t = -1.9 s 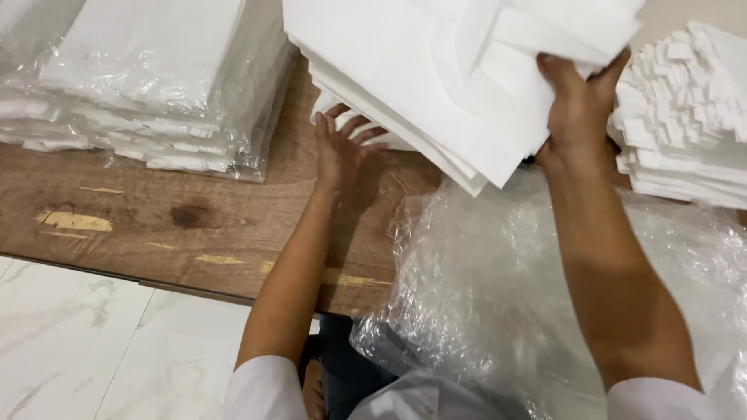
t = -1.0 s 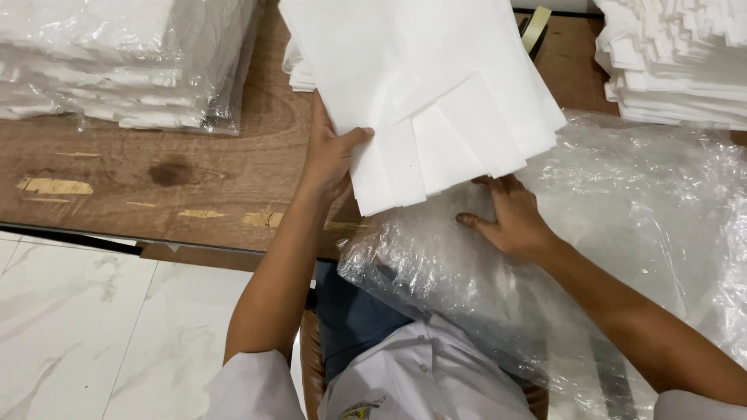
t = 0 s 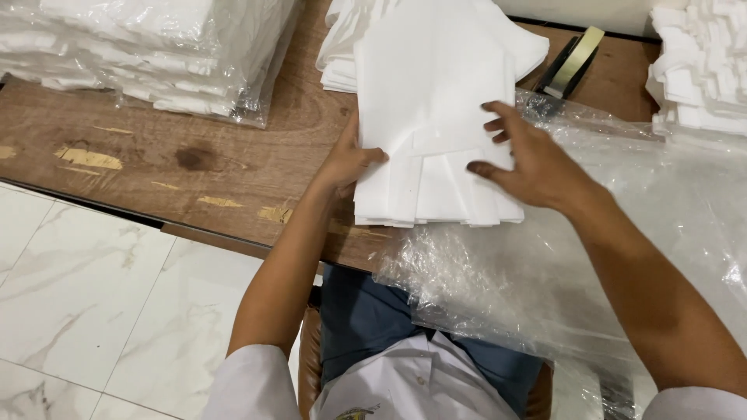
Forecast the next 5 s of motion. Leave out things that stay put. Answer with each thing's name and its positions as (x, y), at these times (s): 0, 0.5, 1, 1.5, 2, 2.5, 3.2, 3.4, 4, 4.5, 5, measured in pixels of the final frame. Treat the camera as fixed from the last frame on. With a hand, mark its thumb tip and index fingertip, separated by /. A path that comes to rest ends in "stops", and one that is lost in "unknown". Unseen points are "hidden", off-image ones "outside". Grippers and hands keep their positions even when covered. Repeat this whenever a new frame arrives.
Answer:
stack of white fabric tote bags: (435, 114) (430, 117) (431, 123) (431, 124) (426, 107) (429, 97) (425, 95) (424, 95) (424, 97) stops
left hand: (390, 164)/(368, 102) (379, 149)/(342, 110) (406, 179)/(394, 167) (405, 187)/(405, 192) (405, 123)/(406, 135) (398, 112)/(410, 121) (401, 142)/(414, 153) (400, 155)/(421, 161) (398, 178)/(421, 174) (404, 173)/(419, 171) (400, 138)/(412, 155)
right hand: (474, 172)/(488, 110) (450, 185)/(453, 132) (479, 153)/(500, 112) (499, 133)/(525, 119) (439, 188)/(464, 160) (444, 198)/(449, 172) (475, 165)/(482, 169) (484, 150)/(492, 157) (469, 149)/(480, 127) (471, 139)/(485, 118) (496, 167)/(519, 152)

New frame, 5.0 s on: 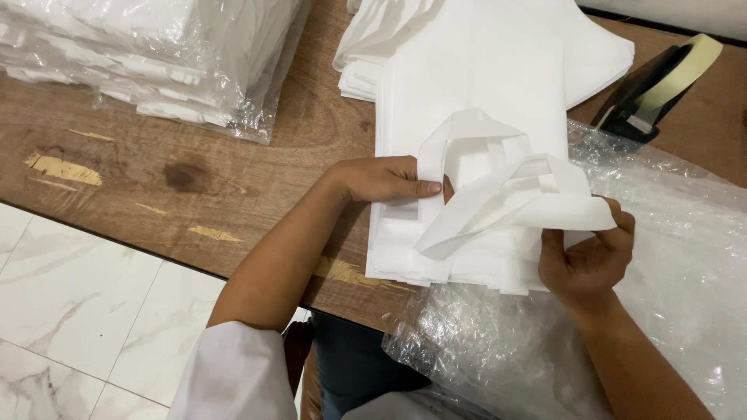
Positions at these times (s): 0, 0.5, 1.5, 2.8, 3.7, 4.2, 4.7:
left hand: (438, 189)/(450, 207) (436, 263)/(467, 223) (423, 129)/(422, 137) (434, 147)/(441, 150) (455, 179)/(431, 194) (464, 179)/(458, 187) (423, 108)/(426, 112)
right hand: (554, 223)/(592, 216) (532, 205)/(560, 183) (483, 247)/(525, 220) (558, 357)/(583, 301) (561, 184)/(579, 177) (597, 184)/(621, 167) (501, 238)/(522, 201)

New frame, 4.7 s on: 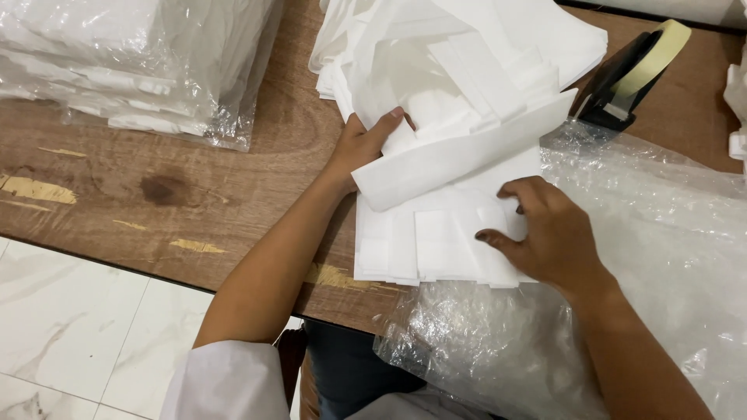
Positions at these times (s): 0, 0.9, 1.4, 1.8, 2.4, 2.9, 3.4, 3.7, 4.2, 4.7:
left hand: (399, 107)/(404, 111) (405, 118)/(411, 108) (406, 117)/(412, 105) (427, 142)/(445, 149) (441, 269)/(483, 180) (401, 115)/(414, 123) (383, 99)/(383, 88) (387, 100)/(402, 114) (440, 196)/(469, 158) (438, 220)/(468, 222)
right hand: (486, 233)/(503, 195) (471, 265)/(486, 192) (473, 270)/(474, 200) (534, 353)/(526, 298) (553, 196)/(578, 177) (586, 234)/(574, 245) (475, 246)/(490, 203) (490, 336)/(493, 258) (557, 245)/(622, 233) (546, 223)/(579, 223)

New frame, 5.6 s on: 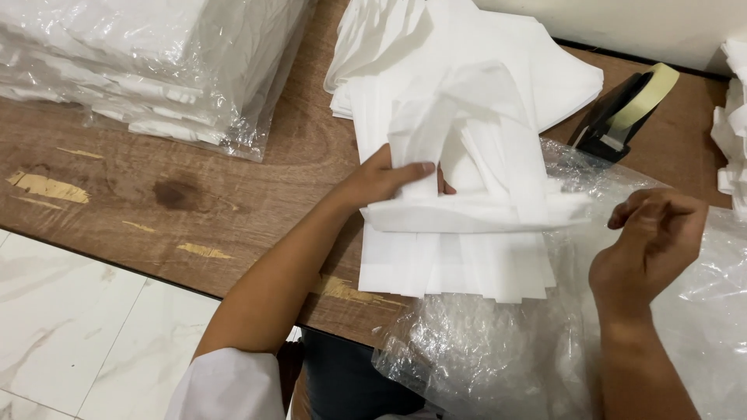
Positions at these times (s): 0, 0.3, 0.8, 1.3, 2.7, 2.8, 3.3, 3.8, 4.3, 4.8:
stack of white fabric tote bags: (451, 152) (452, 154) (451, 155) (451, 156) (456, 163) (457, 168) stops
left hand: (434, 167)/(444, 185) (401, 139)/(415, 149) (395, 139)/(391, 138) (403, 138)/(401, 133) (448, 283)/(469, 222) (438, 264)/(456, 219) (424, 269)/(409, 239) (421, 310)/(413, 261) (422, 306)/(394, 276) (423, 307)/(398, 269)
right hand: (659, 200)/(645, 208) (519, 223)/(527, 234) (463, 258)/(479, 215) (485, 265)/(494, 209) (522, 216)/(557, 204) (510, 233)/(560, 186) (494, 273)/(524, 186) (490, 279)/(514, 191) (556, 238)/(570, 226) (587, 269)/(574, 228)

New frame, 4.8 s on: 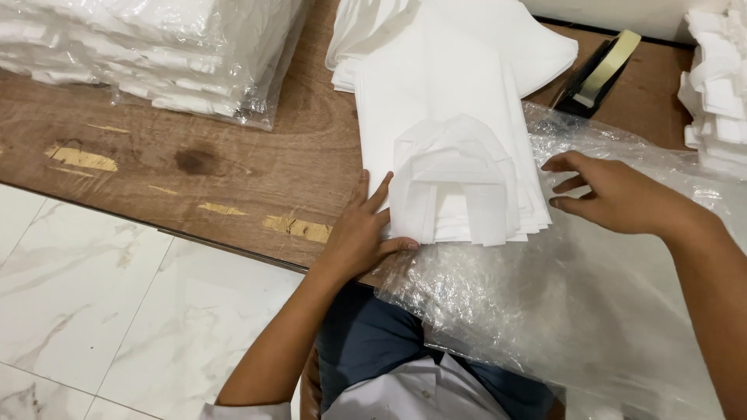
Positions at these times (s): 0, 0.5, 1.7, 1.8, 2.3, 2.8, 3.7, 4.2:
left hand: (416, 246)/(394, 218) (416, 248)/(395, 212) (417, 242)/(392, 199) (416, 241)/(393, 213) (392, 240)/(388, 197) (386, 238)/(380, 186) (381, 239)/(375, 185) (379, 237)/(376, 182)
right hand: (558, 202)/(547, 170) (552, 209)/(525, 176) (522, 245)/(515, 211) (517, 247)/(511, 204) (510, 243)/(514, 210) (513, 243)/(520, 178) (514, 239)/(520, 201) (512, 240)/(522, 190)

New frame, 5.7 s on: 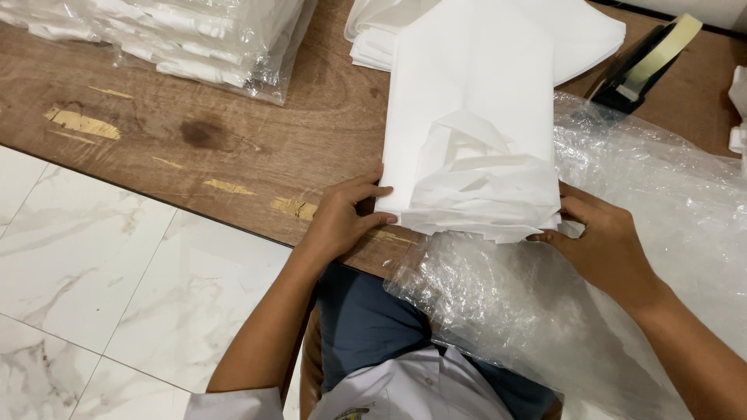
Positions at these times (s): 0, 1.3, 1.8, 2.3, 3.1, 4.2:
left hand: (394, 222)/(391, 188) (394, 230)/(386, 207) (394, 229)/(387, 208) (393, 225)/(392, 209) (406, 239)/(406, 213) (428, 227)/(405, 215)
right hand: (532, 235)/(540, 214) (538, 242)/(534, 207) (541, 248)/(540, 223) (544, 249)/(536, 226) (534, 258)/(534, 223) (511, 215)/(533, 224)

